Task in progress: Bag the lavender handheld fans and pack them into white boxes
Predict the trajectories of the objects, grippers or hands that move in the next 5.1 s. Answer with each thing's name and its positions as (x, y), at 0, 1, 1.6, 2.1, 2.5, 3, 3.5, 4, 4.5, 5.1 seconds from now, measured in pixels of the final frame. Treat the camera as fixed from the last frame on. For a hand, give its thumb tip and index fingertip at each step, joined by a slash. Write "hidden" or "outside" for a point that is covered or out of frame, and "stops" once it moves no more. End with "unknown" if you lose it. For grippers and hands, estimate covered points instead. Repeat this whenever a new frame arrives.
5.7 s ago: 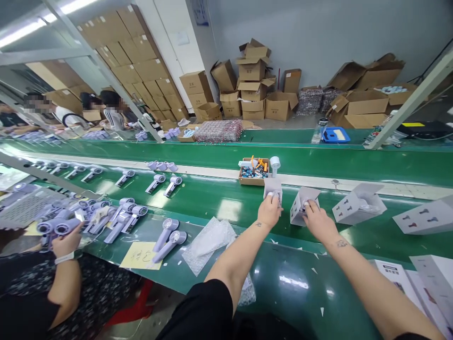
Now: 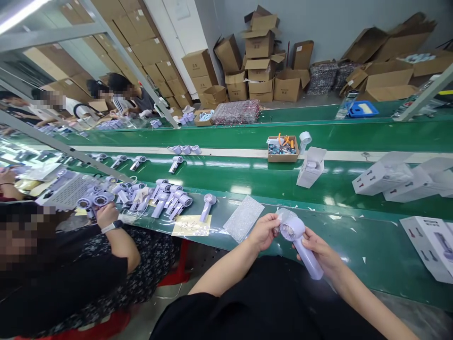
lavender handheld fan: (299, 241) (297, 254) (301, 257) (304, 227) (314, 227) stops
lavender handheld fan: (207, 206) (207, 206) (207, 206) (208, 204) (263, 220) (286, 241) (288, 251) (289, 250) (301, 254) (336, 249)
clear bubble bag: (285, 221) (278, 225) (302, 257) (303, 229) (314, 228) stops
clear bubble bag: (243, 218) (243, 218) (243, 218) (243, 218) (243, 218) (244, 213) (269, 225) (272, 217) (277, 219) (336, 245)
left hand: (282, 220)/(280, 220) (274, 239)/(280, 236) (287, 253)/(290, 253) (210, 207)/(205, 205) (258, 222)/(260, 228) (243, 229)/(246, 227) (268, 223)/(267, 229) (263, 237)/(266, 237) (288, 248)/(292, 246) (329, 278)/(338, 225)
right hand: (301, 241)/(294, 224) (295, 244)/(295, 238) (318, 258)/(322, 263) (299, 230)/(307, 219) (274, 221)/(276, 219) (280, 237)/(279, 230) (284, 248)/(281, 237) (284, 243)/(287, 236) (297, 239)/(302, 242) (362, 250)/(354, 257)

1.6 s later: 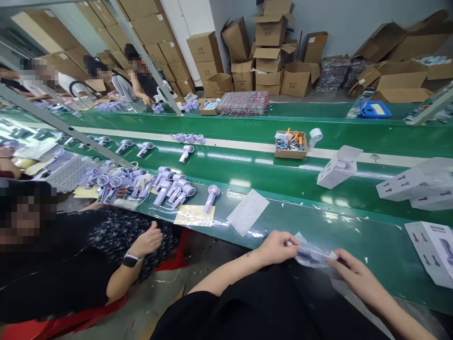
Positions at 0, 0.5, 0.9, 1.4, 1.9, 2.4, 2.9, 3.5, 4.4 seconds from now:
lavender handheld fan: (311, 254) (310, 225) (321, 225) stops
lavender handheld fan: (212, 196) (213, 195) (268, 215) (293, 237) (295, 247) (296, 246) (308, 250) (349, 248) (334, 228)
clear bubble bag: (311, 254) (309, 226) (320, 226) stops
clear bubble bag: (248, 212) (248, 212) (248, 212) (249, 207) (277, 220) (280, 213) (285, 215) (348, 245) (338, 228)
left hand: (298, 249)/(300, 249) (216, 198)/(211, 196) (265, 216)/(266, 223) (248, 222)/(251, 221) (277, 218)/(276, 224) (272, 232)/(274, 232) (297, 244)/(301, 243) (345, 277)/(355, 226) (334, 203)/(322, 205)
right hand: (329, 256)/(332, 261) (305, 227)/(314, 217) (283, 217)/(284, 215) (289, 232)/(287, 226) (293, 244)/(289, 233) (294, 239)/(296, 232) (307, 236)/(311, 239) (381, 252)/(369, 257) outside/(447, 236)

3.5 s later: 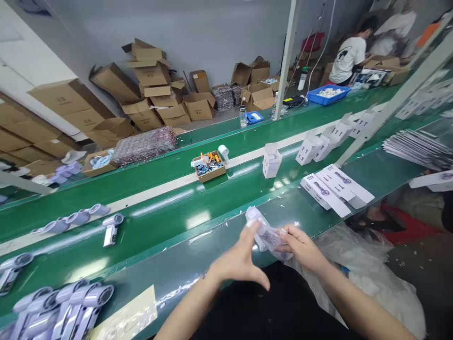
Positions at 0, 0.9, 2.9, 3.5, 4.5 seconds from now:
white product box: (320, 192) (309, 192) (287, 179) (277, 146) (279, 156)
white product box: hidden (334, 179) (332, 188) (304, 188) (282, 210)
lavender handheld fan: (255, 219) (255, 219) (255, 219) (255, 219) (262, 208)
lavender handheld fan: (271, 238) (270, 214) (286, 184) hidden hidden
clear bubble bag: (255, 219) (255, 219) (255, 219) (255, 219) (263, 207)
clear bubble bag: (269, 236) (263, 222) (279, 194) hidden hidden
left hand: (269, 274)/(261, 221) (244, 210)/(242, 214) (281, 199)/(276, 203) (274, 164)/(274, 164) (261, 203)/(254, 201)
right hand: (279, 232)/(279, 239) (311, 190)/(308, 188) (354, 186)/(355, 186) (313, 192)/(318, 174) (280, 221)/(277, 205)

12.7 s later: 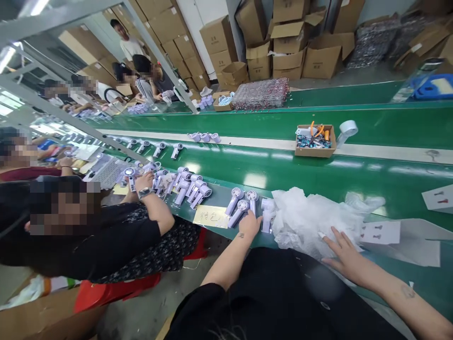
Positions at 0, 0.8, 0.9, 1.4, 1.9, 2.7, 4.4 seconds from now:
white product box: (391, 235) (391, 235) (391, 235) (391, 235) (391, 235) (391, 235) (407, 259)
lavender handheld fan: (252, 202) (330, 212) (337, 213) (329, 215) (331, 210) (349, 262) (449, 235)
clear bubble bag: hidden (302, 182) (303, 179) (304, 178) (317, 171) (346, 227) outside
left hand: (259, 217)/(251, 214) (305, 202)/(301, 206) (301, 188)/(297, 178) (297, 174)/(298, 177) (311, 181)/(309, 186) (345, 242)/(350, 243) outside/(417, 205)
right hand: (326, 259)/(324, 239) (326, 202)/(322, 203) (331, 203)/(328, 204) (332, 208)/(324, 201) (333, 201)/(326, 199) (340, 234)/(345, 239) (426, 254)/(433, 231)

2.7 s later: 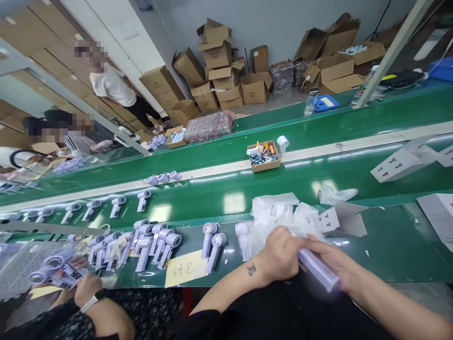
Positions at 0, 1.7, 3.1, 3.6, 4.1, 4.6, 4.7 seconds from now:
white product box: (338, 220) (353, 236) (353, 158) stops
lavender handheld fan: (311, 264) (359, 210) hidden hidden hidden hidden hidden
bunch of clear bubble bags: (283, 222) (283, 222) (313, 226) (318, 234) (288, 233) (285, 229) (285, 229)
clear bubble bag: (294, 236) (369, 211) hidden hidden hidden hidden hidden
clear bubble bag: (336, 195) (336, 195) (336, 195) (365, 246) hidden hidden hidden
left hand: (300, 248)/(304, 247) (355, 205)/(334, 195) (298, 212)/(296, 214) (320, 236)/(308, 233) (306, 232)/(294, 228) (221, 257)/(212, 257) (222, 257)/(216, 262)
right hand: (297, 240)/(303, 243) (357, 229)/(354, 208) (361, 177)/(372, 165) (354, 267)/(357, 246) (312, 243)/(308, 228) (315, 257)/(312, 234) (323, 254)/(321, 233)

